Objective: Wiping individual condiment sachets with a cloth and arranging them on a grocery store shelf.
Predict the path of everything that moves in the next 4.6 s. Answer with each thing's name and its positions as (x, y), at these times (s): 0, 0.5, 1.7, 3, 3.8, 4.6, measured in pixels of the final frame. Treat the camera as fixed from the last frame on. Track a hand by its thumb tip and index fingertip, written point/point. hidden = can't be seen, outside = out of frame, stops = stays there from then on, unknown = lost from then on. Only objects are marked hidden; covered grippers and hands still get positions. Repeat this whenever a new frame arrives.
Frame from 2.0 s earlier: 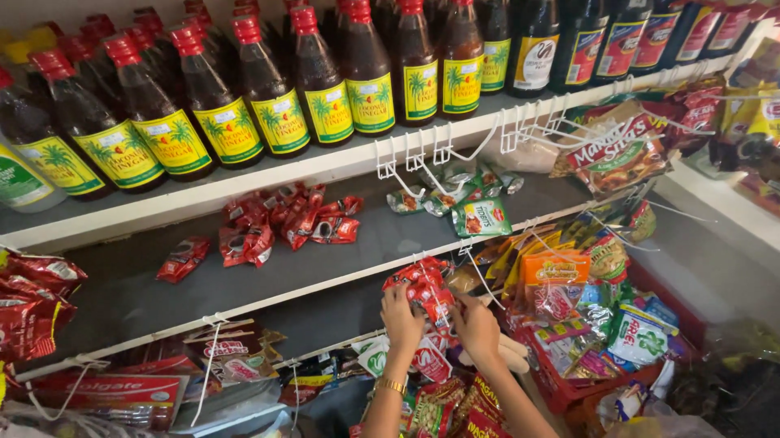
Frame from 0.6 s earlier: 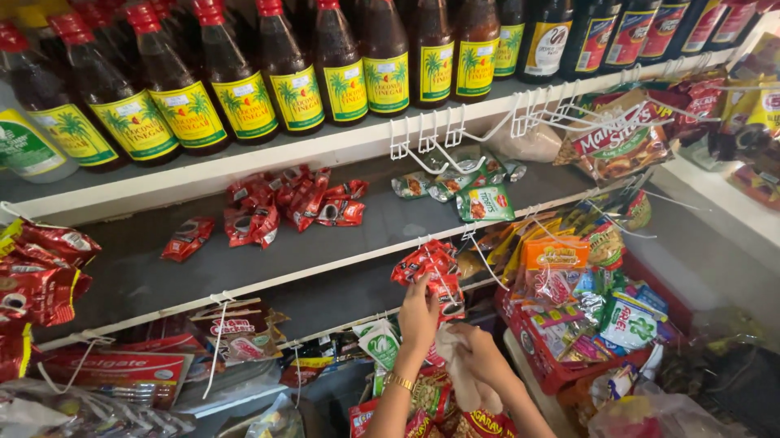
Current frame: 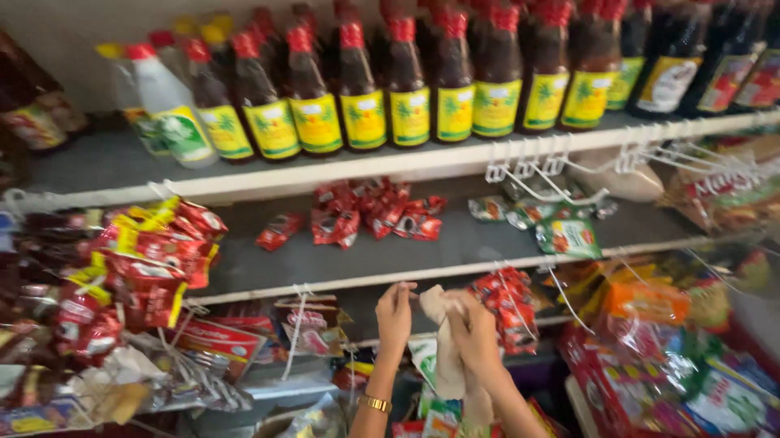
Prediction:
beige wiping cloth: (448, 347) (423, 284) (407, 337) (434, 351) (425, 395) (447, 365)
red coffee sachet strip: (417, 226) (409, 239) (380, 340) (420, 384) (391, 366) (423, 388)
left hand: (405, 285)/(414, 287) (402, 241)/(399, 236) (395, 371)/(396, 354) (405, 365)/(419, 358) (364, 350)/(389, 356) (424, 381)/(426, 374)
right hand: (448, 313)/(442, 302) (433, 243)/(440, 249) (410, 367)/(408, 340) (438, 367)/(444, 338) (413, 415)/(430, 370) (443, 388)/(473, 348)

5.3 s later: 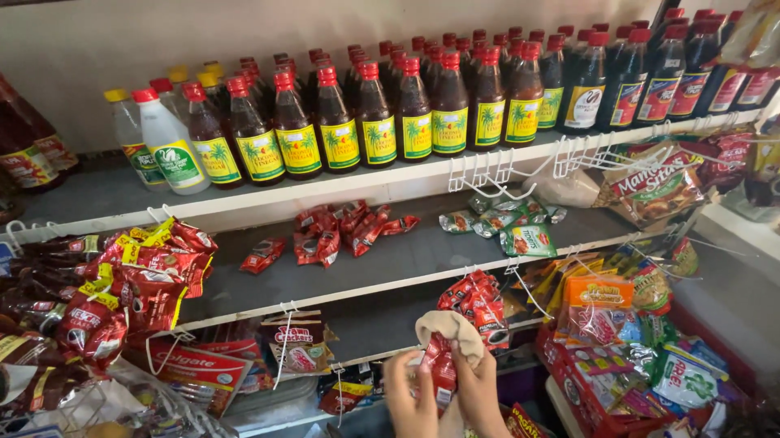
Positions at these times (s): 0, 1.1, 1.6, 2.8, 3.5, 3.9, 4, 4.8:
beige wiping cloth: (452, 335) (418, 341) (399, 344) (407, 341) (442, 345) (450, 370) (468, 366) (528, 408)
red coffee sachet strip: (439, 369) (421, 377) (411, 387) hidden (415, 348) (425, 367) (427, 365) (489, 357)
left hand: (424, 363)/(417, 351) (406, 357)/(414, 357) (392, 358)/(404, 354) (382, 361)/(412, 349) (417, 357)/(398, 339) (414, 348)/(417, 343) (408, 351)/(414, 353) (477, 334)/(478, 340)
right hand: (455, 344)/(451, 330) (437, 345)/(427, 319) (417, 352)/(409, 333) (412, 362)/(413, 322) (439, 349)/(435, 340) (451, 354)/(451, 335) (469, 351)/(476, 325) (511, 358)/(518, 368)

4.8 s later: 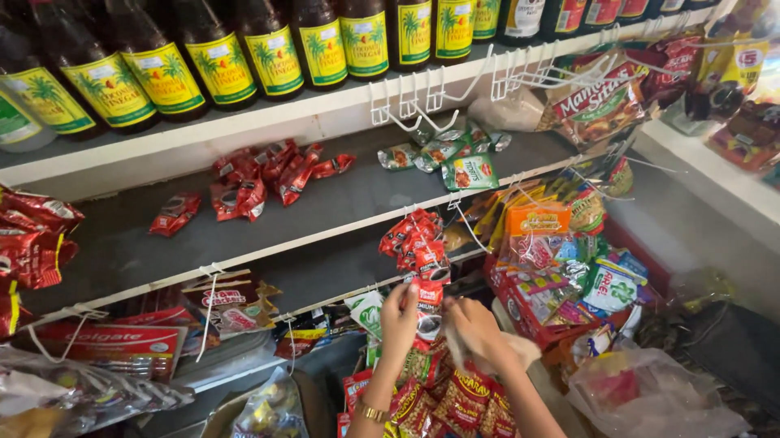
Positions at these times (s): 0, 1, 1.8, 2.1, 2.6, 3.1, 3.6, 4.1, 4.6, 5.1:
beige wiping cloth: (469, 350) (459, 332) (448, 323) (445, 310) (443, 299) (460, 323) (365, 350) (323, 271) (320, 207) (344, 211)
red coffee sachet strip: (428, 311) (437, 290) (427, 257) (420, 249) (421, 247) (429, 255) (420, 267) stops
left hand: (416, 287)/(419, 291) (427, 271)/(429, 273) (424, 258)/(411, 251) (423, 257)/(397, 240) (416, 252)/(402, 243) (419, 258)/(407, 256) (361, 317)/(357, 296) (242, 220)/(239, 222) (251, 170)/(239, 159) (256, 189)/(242, 178)
right hand: (453, 304)/(460, 313) (452, 274)/(451, 280) (441, 261)/(441, 263) (438, 254)/(441, 253) (432, 247)/(446, 252) (465, 265)/(464, 274) (369, 298)/(372, 297) (315, 205)/(313, 206) (245, 163)/(254, 146) (261, 186)/(267, 177)

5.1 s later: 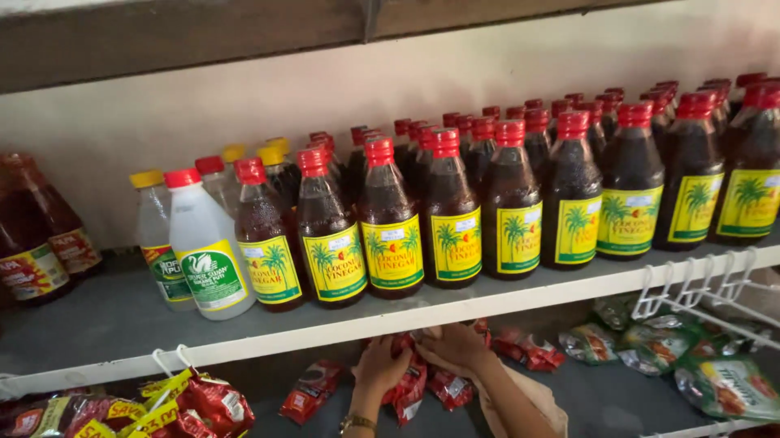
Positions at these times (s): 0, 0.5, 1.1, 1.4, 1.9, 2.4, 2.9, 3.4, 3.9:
beige wiping cloth: (526, 399) (550, 423) (555, 396) (562, 408) outside outside outside outside outside
red coffee sachet strip: (408, 387) (417, 429) (410, 426) (415, 424) outside outside outside outside hidden
long red coffee sachet strip: hidden hidden (421, 357) (416, 367) (393, 406) stops
small red coffee sachet: (312, 389) (312, 389) (354, 382) (359, 393) (369, 381) stops
red coffee sachet pair: (451, 386) (483, 436) (499, 420) (495, 416) (502, 408) stops
left hand: (411, 351)/(393, 332) (418, 371)/(405, 358) (397, 373)/(386, 357) (415, 387)/(402, 383) outside outside outside outside outside
right hand: (420, 349)/(424, 336) (440, 383)/(447, 372) (442, 351)/(450, 343) (474, 344)/(484, 332) (615, 397)/(601, 406) outside outside outside outside

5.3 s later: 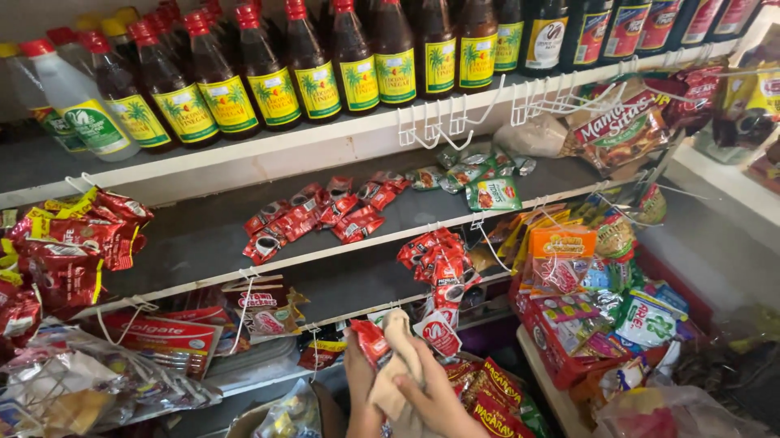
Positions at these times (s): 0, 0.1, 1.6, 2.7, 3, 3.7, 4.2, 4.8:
beige wiping cloth: (399, 371) (409, 367) (439, 334) (410, 352) (415, 346) (408, 381) (475, 398) (494, 360)
red coffee sachet strip: (372, 343) (374, 353) (418, 359) (385, 361) (386, 352) (369, 362) (397, 350) (456, 302)
left hand: (347, 329)/(374, 330) (349, 332)/(375, 329) (413, 344)/(411, 341) (369, 343)/(392, 341) (371, 338)/(383, 345) (336, 344)/(358, 342) (369, 337)/(379, 339) (440, 289)/(447, 290)
right hand: (401, 374)/(405, 338) (404, 391)/(405, 344) (440, 309)/(429, 306) (403, 350)/(400, 333) (408, 350)/(405, 330) (405, 399)/(400, 371) (458, 351)/(461, 352) (468, 303)/(474, 300)

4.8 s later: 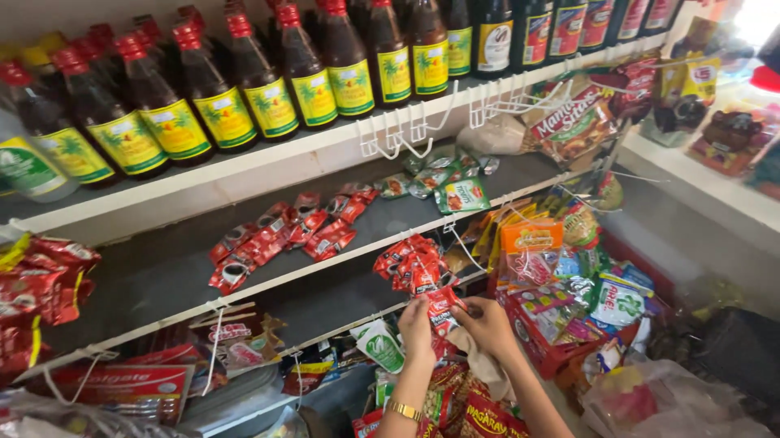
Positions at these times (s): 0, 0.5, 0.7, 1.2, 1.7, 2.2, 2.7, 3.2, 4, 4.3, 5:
beige wiping cloth: (484, 363) (485, 358) (509, 337) (495, 324) (477, 363) (349, 307) (338, 289) (336, 294) (371, 336) (388, 368) (385, 369)
red coffee sachet strip: (440, 309) (439, 300) (430, 287) (426, 282) (439, 290) stops
red coffee sachet strip: (307, 227) (307, 227) (307, 227) (307, 227) (307, 227) (307, 227) (303, 222) (300, 226) (349, 317) (374, 364) (376, 370)
left hand: (423, 297)/(430, 298) (418, 291)/(428, 295) (412, 289)/(423, 301) (430, 302)/(414, 282) (431, 308)/(426, 290) (308, 270)/(309, 265) (297, 231)/(299, 235) (288, 246)/(291, 247) (363, 384)/(370, 377) (377, 365)/(390, 359) (357, 360)/(377, 352)
right hand: (452, 309)/(458, 305) (450, 302)/(457, 299) (443, 293)/(454, 284) (439, 286)/(453, 277) (454, 317)/(473, 313) (345, 254)/(347, 248) (308, 228)/(322, 232) (313, 237)/(319, 239) (382, 353)/(378, 332) (388, 337)/(380, 326) (394, 372)/(376, 361)

